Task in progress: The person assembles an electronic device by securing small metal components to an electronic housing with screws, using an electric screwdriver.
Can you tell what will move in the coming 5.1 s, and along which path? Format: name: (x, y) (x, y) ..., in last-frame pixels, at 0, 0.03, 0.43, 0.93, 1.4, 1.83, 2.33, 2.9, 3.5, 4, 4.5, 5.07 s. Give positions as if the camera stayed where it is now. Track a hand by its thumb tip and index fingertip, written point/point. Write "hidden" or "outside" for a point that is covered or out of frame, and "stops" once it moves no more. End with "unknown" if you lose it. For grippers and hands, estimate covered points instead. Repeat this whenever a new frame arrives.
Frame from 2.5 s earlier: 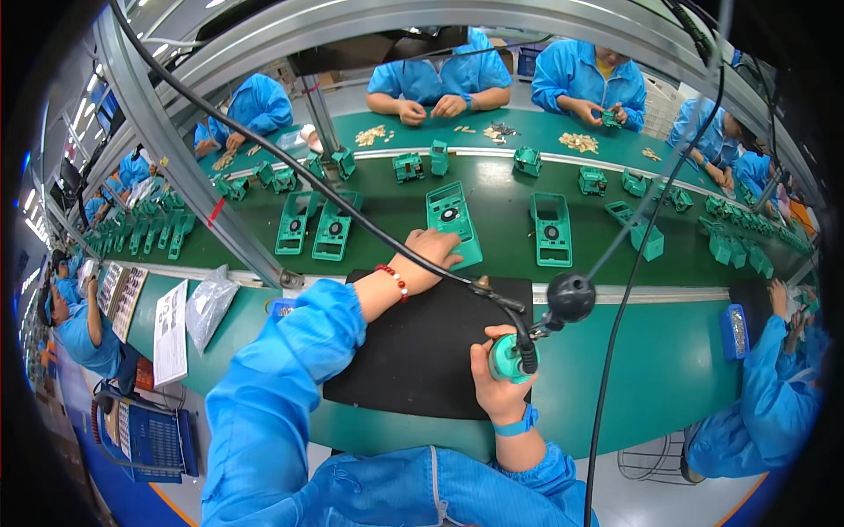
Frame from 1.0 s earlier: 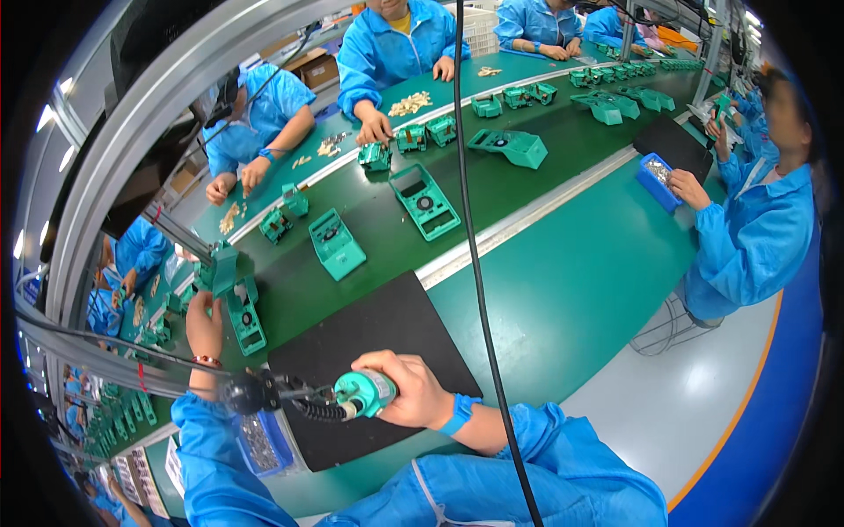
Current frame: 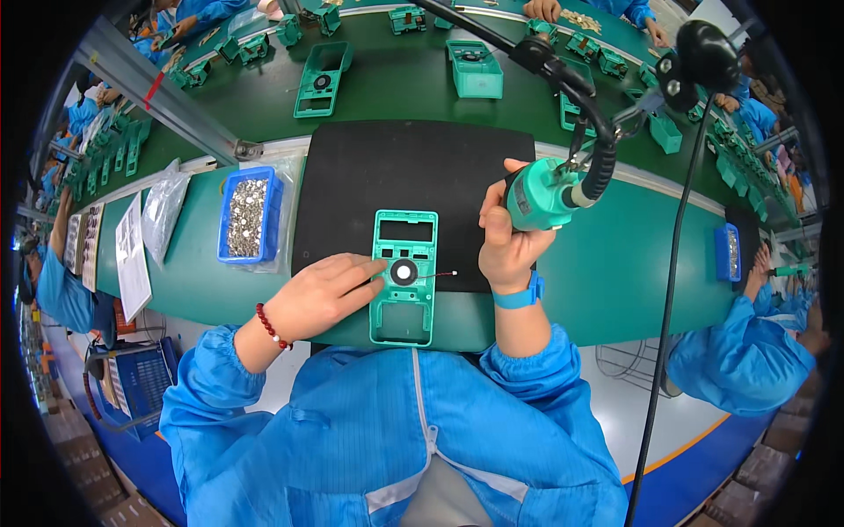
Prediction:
green and black electric screwdriver: (538, 195) (540, 195) (535, 201) (541, 203) (534, 205) (504, 230) (464, 307) (451, 328) (488, 325) (447, 328) (573, 325) (440, 341)
left hand: (361, 298)/(379, 281) (362, 298)/(381, 282) (244, 216)/(245, 203) (255, 223)/(252, 217) (270, 232)/(263, 230) (398, 299)/(391, 288) (415, 302)/(410, 290) (424, 316)/(409, 304) (426, 324)/(414, 309) (424, 320)/(415, 312) (418, 318)/(401, 310) (419, 320)/(403, 300)
right hand: (489, 208)/(512, 164) (490, 207)/(512, 163) (484, 213)/(509, 166) (486, 219)/(507, 175) (482, 241)/(495, 157) (418, 263)/(432, 187) (421, 345)/(429, 245) (397, 364)/(417, 283) (451, 342)/(450, 274) (412, 367)/(419, 281) (499, 346)/(496, 290) (394, 370)/(413, 290)

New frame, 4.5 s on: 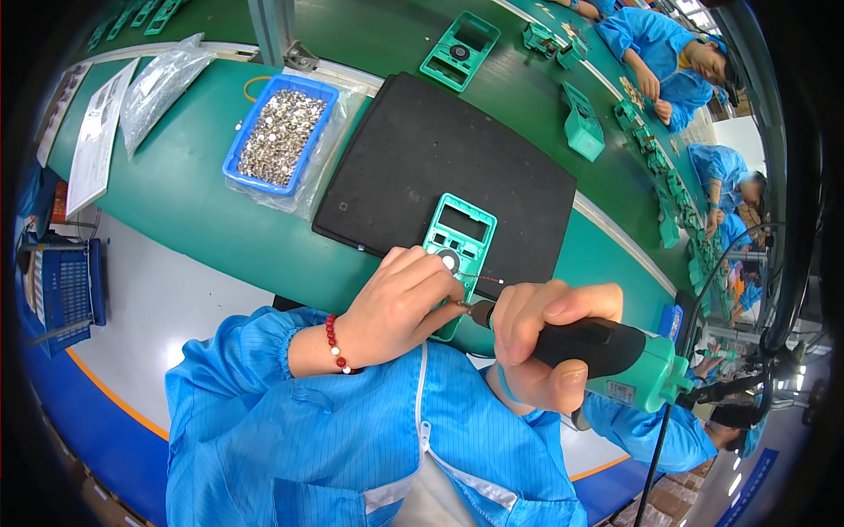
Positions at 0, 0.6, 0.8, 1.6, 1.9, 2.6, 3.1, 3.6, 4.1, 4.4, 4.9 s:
green and black electric screwdriver: (612, 356) (601, 360) (602, 337) (584, 277) (570, 266) (560, 259) (553, 266) (604, 316) (598, 352) (590, 354) (590, 358)
left hand: (460, 313)/(453, 302) (455, 314)/(454, 293) (437, 283)/(440, 242) (278, 132)/(269, 134) (301, 158)/(294, 156) (437, 303)/(437, 289) (442, 304)/(449, 289) (444, 300)/(450, 288) (435, 303)/(433, 286) (441, 312)/(433, 298) (438, 319)/(435, 302)
right hand: (547, 359)/(548, 310) (560, 381)/(549, 305) (567, 351)/(557, 288) (548, 273)/(542, 233) (536, 259)/(530, 225) (494, 250)/(511, 227) (505, 253)/(517, 228) (573, 335)/(559, 265) (558, 385)/(543, 301) (559, 403)/(540, 309) (547, 397)/(535, 319)

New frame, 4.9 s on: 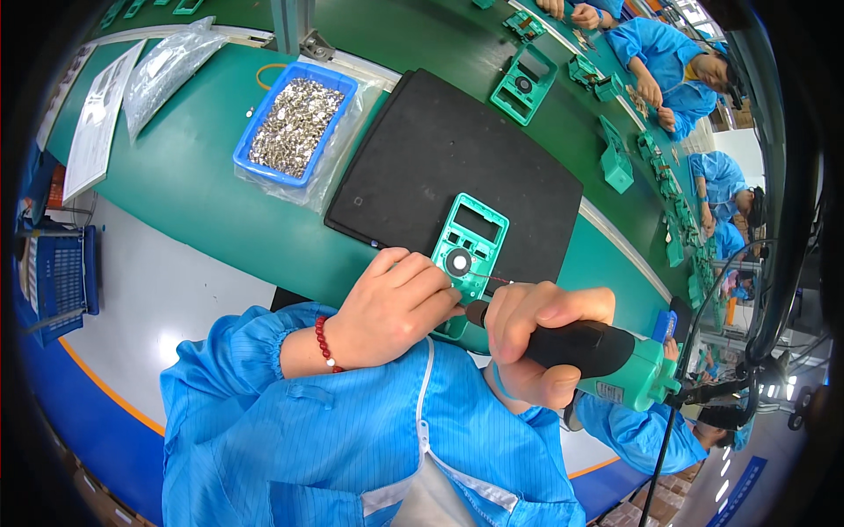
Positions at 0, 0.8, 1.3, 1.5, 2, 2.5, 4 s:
green and black electric screwdriver: (603, 358) (578, 307) (566, 293) (567, 289) (563, 289) (563, 296) (596, 360)
left hand: (450, 318)/(448, 301) (294, 133)/(289, 126) (299, 119)/(286, 121) (302, 120)/(286, 127) (418, 257)/(420, 247) (445, 303)/(449, 291) (446, 327)/(451, 289)
right hand: (563, 394)/(552, 320) (531, 295)/(543, 263) (514, 279)/(524, 253) (514, 271)/(525, 251) (497, 272)/(515, 253) (530, 304)/(528, 251) (570, 409)/(551, 320)

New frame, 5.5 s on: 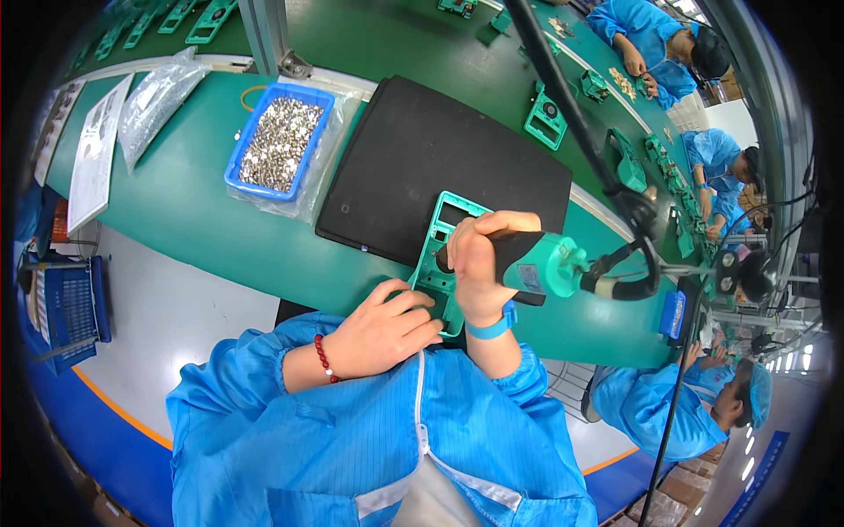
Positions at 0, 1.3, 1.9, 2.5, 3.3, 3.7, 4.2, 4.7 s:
green and black electric screwdriver: (531, 262) (581, 202) (519, 248) (502, 257) (476, 250) (460, 251) (437, 245) (422, 244)
green plastic housing: (443, 262) (539, 87) (555, 93) stops
left hand: (435, 343)/(432, 329) (500, 104)/(520, 73) (266, 124)/(270, 109) (262, 140)/(264, 132) (437, 273)/(443, 254) (427, 270)/(434, 248) (423, 266)/(432, 249) (402, 264)/(414, 244)
right hand: (455, 233)/(480, 223) (556, 210)/(570, 193) (504, 273)/(548, 217) (488, 290)/(518, 218) (469, 298)/(502, 236) (458, 298)/(491, 236) (435, 294)/(473, 230) (415, 289)/(456, 225)

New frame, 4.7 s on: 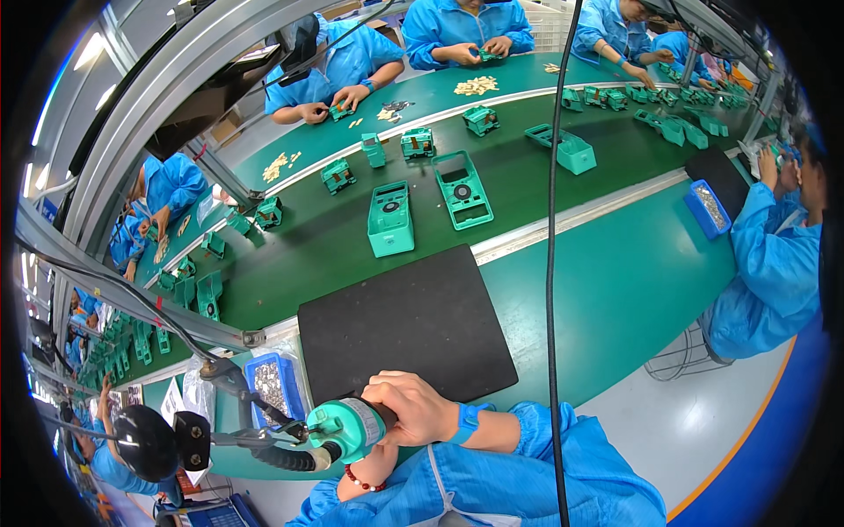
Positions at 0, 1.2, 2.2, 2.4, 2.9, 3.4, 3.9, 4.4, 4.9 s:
green and black electric screwdriver: (351, 427) (322, 424) (306, 419) (307, 419) (314, 417) (339, 404) (312, 381) (324, 421) (337, 411)
left hand: (392, 422)/(389, 406) (381, 420)/(373, 405) (369, 424)/(364, 409) (368, 426)/(364, 412) (371, 422)/(370, 407) (384, 415)/(382, 391) (357, 405)/(336, 386) outside (179, 481)/(207, 498)
right hand: (367, 450)/(366, 402) (346, 446)/(347, 402) (331, 441)/(336, 402) (332, 441)/(335, 401) (334, 439)/(338, 402) (351, 429)/(352, 385) (387, 416)/(372, 333) (433, 433)/(389, 384) (423, 384)/(413, 400)

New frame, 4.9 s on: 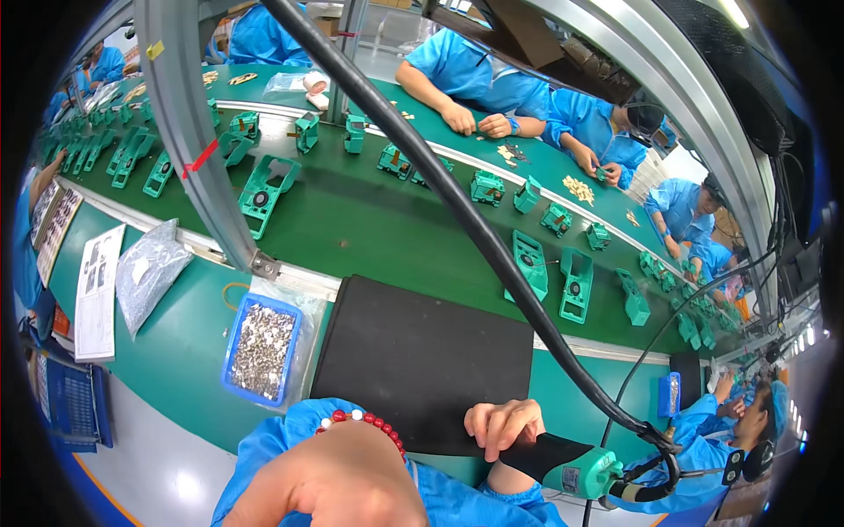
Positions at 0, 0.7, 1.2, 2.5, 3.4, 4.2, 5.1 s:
right hand: (531, 441)/(501, 451) (464, 367)/(459, 356) (473, 360)/(466, 353) (490, 361)/(483, 355) (439, 345)/(439, 342) (441, 353)/(442, 342) (442, 342)/(441, 339)

